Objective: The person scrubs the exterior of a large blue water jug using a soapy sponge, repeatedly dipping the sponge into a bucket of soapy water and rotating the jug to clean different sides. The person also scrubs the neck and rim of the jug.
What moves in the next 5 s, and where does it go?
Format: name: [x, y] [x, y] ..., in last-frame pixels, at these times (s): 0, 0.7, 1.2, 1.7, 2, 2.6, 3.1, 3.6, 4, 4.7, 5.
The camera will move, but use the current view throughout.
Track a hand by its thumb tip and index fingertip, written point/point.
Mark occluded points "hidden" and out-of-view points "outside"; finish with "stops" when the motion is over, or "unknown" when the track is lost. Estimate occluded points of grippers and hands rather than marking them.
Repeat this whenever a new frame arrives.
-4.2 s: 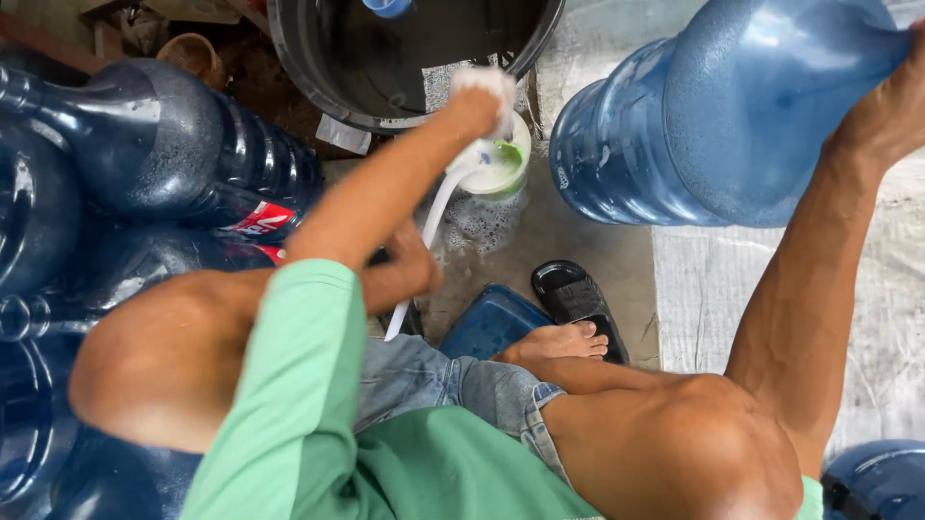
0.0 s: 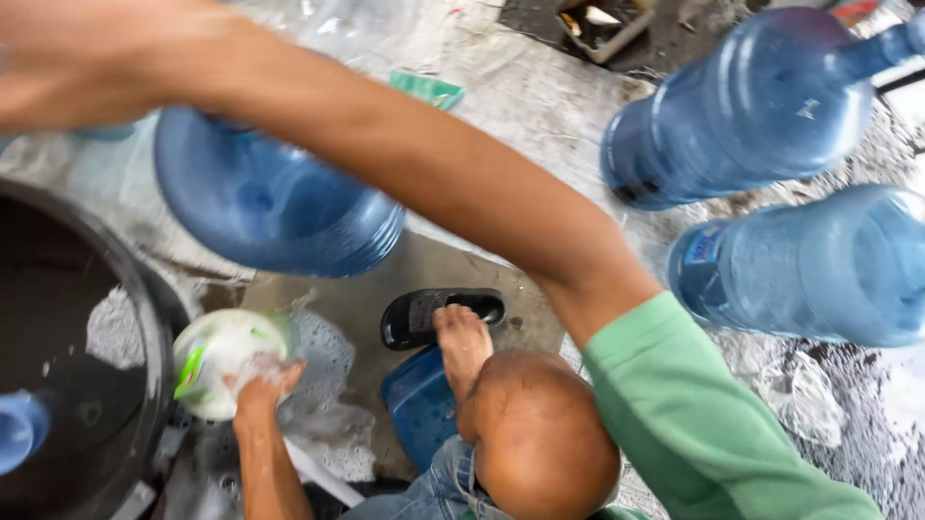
large blue water jug: [277, 188] [277, 188] [307, 163] [303, 164] [348, 153] [304, 169] [267, 224] [228, 217] [223, 217] [228, 204] [243, 197]
dark scrubbing sponge: hidden hidden hidden [213, 261] [201, 172] [316, 234] [151, 238] [242, 294] [277, 288] [295, 168] [318, 179]
left hand: [269, 388]/[249, 353] [304, 333]/[280, 308] [270, 353]/[249, 352] [243, 264]/[179, 238] [235, 178]/[176, 151] [307, 220]/[249, 185] [210, 236]/[161, 222] [249, 263]/[180, 219] [240, 192]/[195, 127] [257, 140]/[204, 116] [272, 143]/[216, 112]

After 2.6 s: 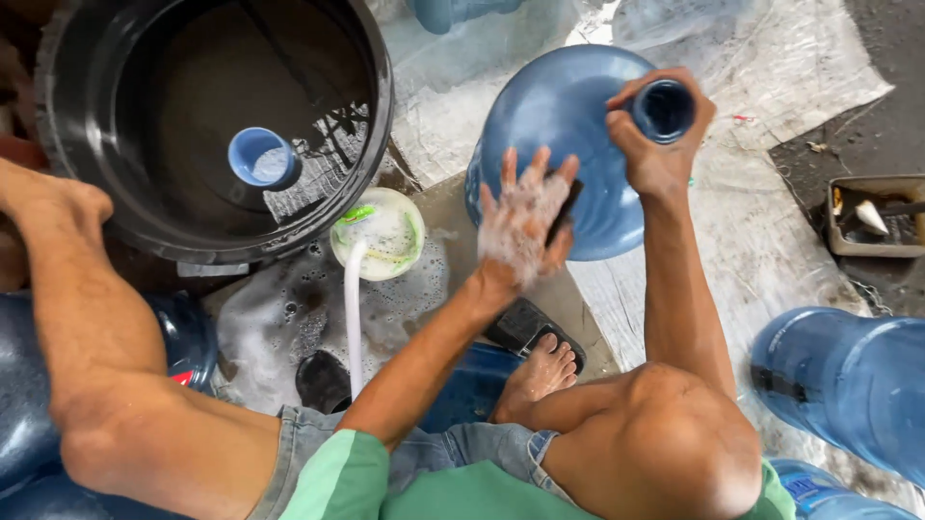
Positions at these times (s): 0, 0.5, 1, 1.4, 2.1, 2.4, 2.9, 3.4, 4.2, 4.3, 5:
large blue water jug: [575, 152] [533, 171] [525, 148] [521, 145] [520, 137] [528, 140] [526, 133] [522, 124] [525, 132] [524, 137] [523, 128]
dark scrubbing sponge: [561, 205] [464, 122] [487, 205] [497, 218] [606, 152] [606, 171] [594, 209] [638, 170] [625, 87] [626, 88] [612, 133]
left hand: [561, 190]/[555, 138] [491, 149]/[485, 118] [505, 188]/[497, 125] [560, 140]/[564, 75] [590, 113]/[568, 70] [592, 121]/[569, 71] [590, 97]/[566, 31] [583, 95]/[578, 56] [579, 118]/[552, 51] [574, 125]/[550, 62] [531, 116]/[524, 61]
right hand: [617, 110]/[636, 97] [523, 135]/[552, 92] [477, 242]/[505, 149] [467, 249]/[499, 180] [552, 200]/[602, 124] [553, 211]/[613, 137] [571, 220]/[633, 184] [643, 178]/[675, 146] [617, 75]/[644, 39] [610, 78]/[629, 42] [548, 166]/[626, 92]

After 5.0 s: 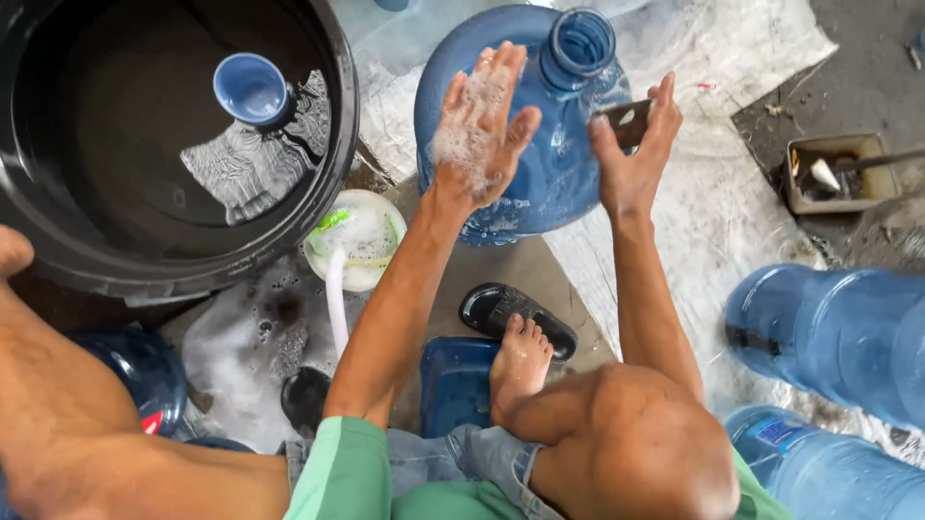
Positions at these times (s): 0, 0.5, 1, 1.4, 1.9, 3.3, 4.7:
large blue water jug: [523, 123] [522, 126] [497, 116] [508, 120] [513, 126] [526, 175] [526, 124]
dark scrubbing sponge: [624, 126] [622, 140] [565, 153] [485, 131] [436, 109] [425, 126] [423, 70]
left hand: [536, 112]/[519, 46] [540, 110]/[507, 51] [564, 194]/[571, 130] [482, 156]/[465, 114] [472, 156]/[440, 138] [460, 155]/[421, 108] [468, 108]/[434, 61]
right hand: [557, 166]/[636, 79] [549, 177]/[629, 101] [595, 153]/[609, 99] [519, 37]/[542, 20] [519, 68]/[535, 55] [561, 143]/[595, 111] [562, 95]/[581, 87]

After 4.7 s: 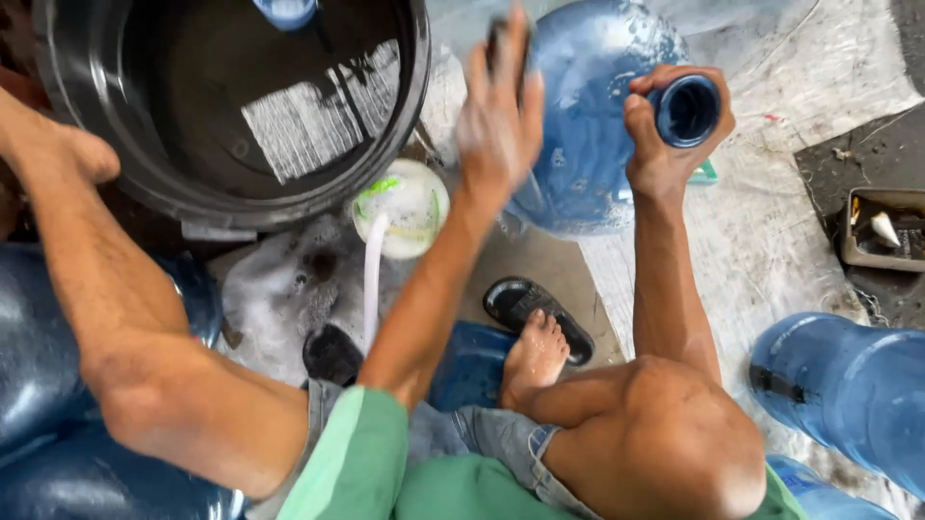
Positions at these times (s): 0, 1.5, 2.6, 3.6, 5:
large blue water jug: [593, 118] [633, 103] [590, 105] [613, 161] [592, 139]
dark scrubbing sponge: [506, 55] [621, 213] [565, 186] [643, 88] [590, 111]
left hand: [539, 97]/[518, 48] [598, 174]/[614, 158] [559, 196]/[573, 161] [601, 140]/[657, 92] [594, 128]/[602, 80]
right hand: [634, 92]/[653, 88] [650, 49]/[686, 47] [583, 51]/[621, 45] [679, 170]/[703, 142] [741, 149]/[760, 131]

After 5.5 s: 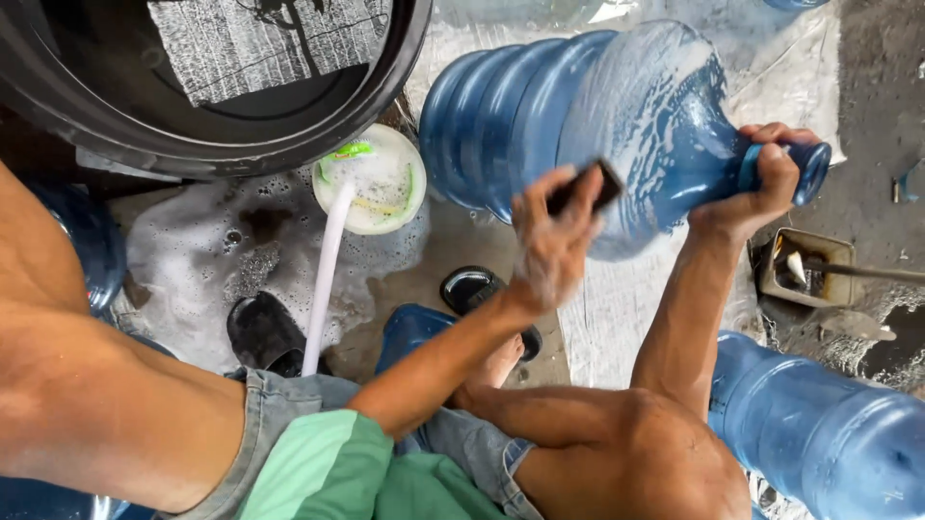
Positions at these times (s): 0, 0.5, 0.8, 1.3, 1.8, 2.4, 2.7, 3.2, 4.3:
large blue water jug: [596, 133] [604, 112] [595, 111] [605, 146] [603, 143] [622, 146] [622, 127] [593, 149] [630, 162]
dark scrubbing sponge: [585, 191] [590, 235] [610, 109] [693, 57] [697, 54] [518, 110] [555, 229] [505, 203] [540, 122]
left hand: [600, 196]/[591, 155] [594, 226]/[590, 200] [607, 131]/[612, 82] [679, 96]/[713, 25] [680, 96]/[718, 38] [534, 155]/[518, 86] [546, 235]/[541, 188] [511, 205]/[498, 155] [561, 161]/[523, 98]
right hand: [773, 151]/[788, 141] [770, 115]/[783, 110] [731, 97]/[754, 89] [735, 138]/[748, 131] [730, 133]/[748, 135] [581, 165]/[605, 130] [595, 75]/[633, 66] [537, 101]/[560, 75] [756, 74]/[768, 84]

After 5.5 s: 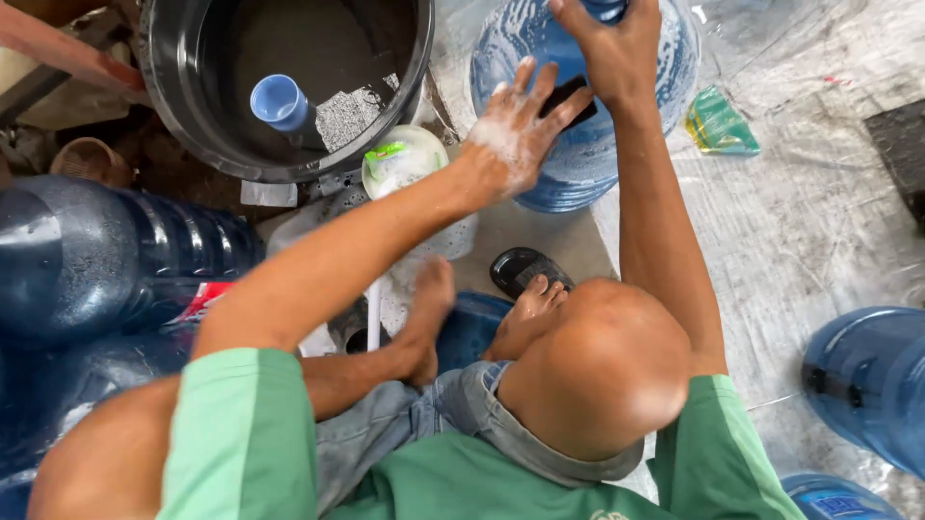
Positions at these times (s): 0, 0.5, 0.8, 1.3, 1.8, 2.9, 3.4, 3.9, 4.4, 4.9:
large blue water jug: [581, 98] [595, 62] [651, 84] [661, 93] [621, 114] [645, 93] [621, 66] [604, 100] [599, 72] [593, 91]
dark scrubbing sponge: [569, 104] [529, 34] [566, 88] [587, 103] [606, 13] [572, 51] [532, 96] [528, 162] [529, 138] [516, 89]
left hand: [538, 131]/[582, 90] [544, 97]/[558, 29] [580, 103]/[562, 49] [599, 122]/[592, 57] [596, 44]/outside [579, 86]/[570, 37] [546, 110]/[530, 61] [551, 161]/[527, 114] [552, 137]/[530, 93] [531, 109]/[510, 60]
right hand: outside [651, 7]/outside [814, 66]/[839, 45] [834, 95]/[841, 89] [773, 119]/[806, 93] [788, 114]/[820, 97] [713, 90]/[749, 74] [800, 77]/[807, 83] [758, 48]/[780, 45] [745, 95]/[770, 84]

